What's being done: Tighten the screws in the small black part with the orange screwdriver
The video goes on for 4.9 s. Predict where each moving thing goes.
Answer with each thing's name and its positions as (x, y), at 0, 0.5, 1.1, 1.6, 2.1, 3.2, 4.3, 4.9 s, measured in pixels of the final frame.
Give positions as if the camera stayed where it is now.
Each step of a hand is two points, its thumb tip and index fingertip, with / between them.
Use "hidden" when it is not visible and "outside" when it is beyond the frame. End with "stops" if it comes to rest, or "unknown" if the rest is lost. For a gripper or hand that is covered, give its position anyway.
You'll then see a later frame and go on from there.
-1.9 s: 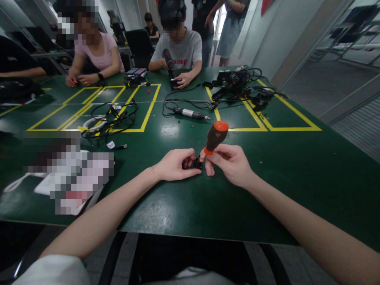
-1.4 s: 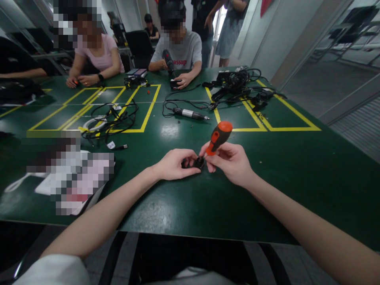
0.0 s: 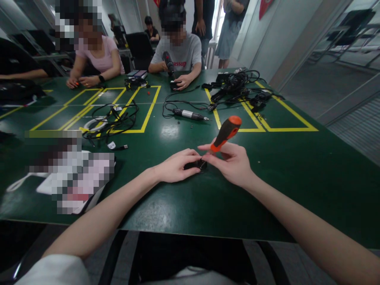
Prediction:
orange and black screwdriver: (218, 143) (209, 143) (213, 146) (207, 142) (209, 143) (201, 140) stops
left hand: (217, 171)/(221, 167) (221, 174)/(221, 167) (219, 176)/(218, 172) (211, 137)/(219, 102) (226, 133)/(251, 128) (223, 137)/(237, 136) (223, 136)/(241, 135) (224, 136)/(242, 134)
right hand: (217, 156)/(217, 155) (217, 156)/(216, 155) (218, 161)/(220, 159) (218, 156)/(214, 158) (220, 156)/(215, 162) (210, 175)/(209, 168) unknown

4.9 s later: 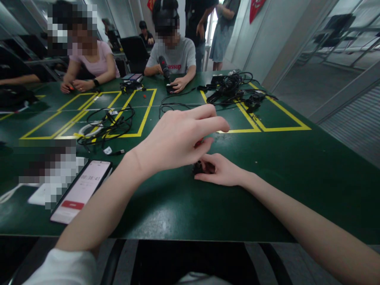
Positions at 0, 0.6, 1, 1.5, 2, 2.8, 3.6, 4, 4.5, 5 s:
left hand: (221, 139)/(238, 137) (220, 140)/(238, 138) (220, 139)/(238, 135) (222, 139)/(241, 134) (221, 140)/(240, 135) (220, 138)/(241, 135) (220, 138)/(241, 133) (221, 137)/(246, 128) (221, 140)/(240, 136) (222, 137)/(241, 132)

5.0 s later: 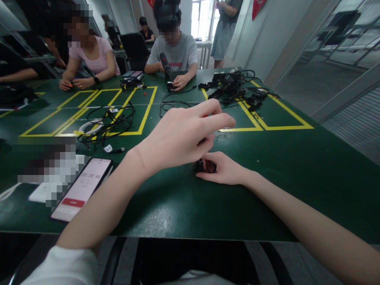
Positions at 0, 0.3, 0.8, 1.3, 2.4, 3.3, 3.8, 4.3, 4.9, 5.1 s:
left hand: (224, 135)/(244, 130) (225, 134)/(244, 130) (224, 132)/(243, 130) (225, 135)/(244, 131) (224, 137)/(250, 131) (222, 138)/(249, 128) (222, 137)/(249, 128) (225, 138)/(247, 130) (226, 132)/(249, 127) (226, 131)/(249, 125)

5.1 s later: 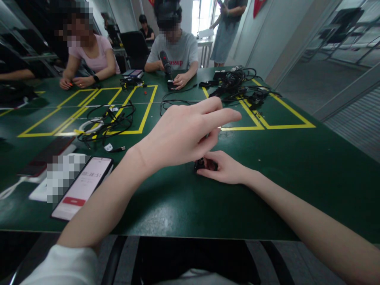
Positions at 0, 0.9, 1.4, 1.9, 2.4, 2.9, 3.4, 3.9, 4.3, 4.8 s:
orange and black screwdriver: (204, 139) (203, 138) (204, 140) (204, 144) (204, 141) (204, 142) (200, 141) (199, 137) (202, 140) (196, 139)
left hand: (228, 129)/(251, 123) (225, 130)/(245, 128) (226, 133)/(245, 129) (227, 134)/(247, 131) (227, 134)/(248, 129) (226, 135)/(248, 127) (237, 126)/(249, 143) (229, 114)/(253, 102) (242, 124)/(253, 123) (234, 125)/(218, 133)

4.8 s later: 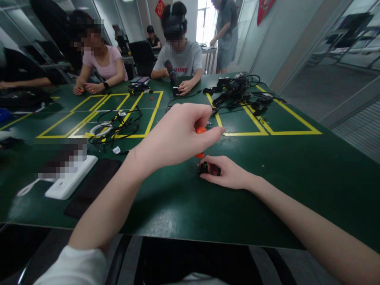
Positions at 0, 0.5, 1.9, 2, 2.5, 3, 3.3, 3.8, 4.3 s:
orange and black screwdriver: (201, 144) hidden hidden hidden hidden (208, 149) (212, 135) (204, 138) (206, 139)
small black part: (206, 169) (209, 172) (208, 177) (208, 177) (210, 175) (209, 169) (206, 166) stops
left hand: (237, 131)/(222, 138) (235, 148)/(244, 154) unknown
right hand: (217, 177)/(218, 172) (218, 177)/(226, 177) (220, 178)/(224, 179) (220, 178)/(222, 177) (219, 175)/(223, 175) (220, 170)/(220, 170) stops

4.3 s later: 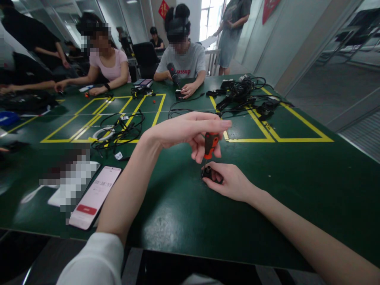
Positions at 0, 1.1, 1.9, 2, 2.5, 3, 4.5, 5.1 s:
left hand: (259, 130)/(240, 143) (244, 149)/(227, 150) (246, 134)/(235, 151) (244, 137)/(236, 150) (244, 138)/(233, 152) (246, 132)/(234, 142) (262, 134)/(228, 154) (238, 144)/(240, 143)

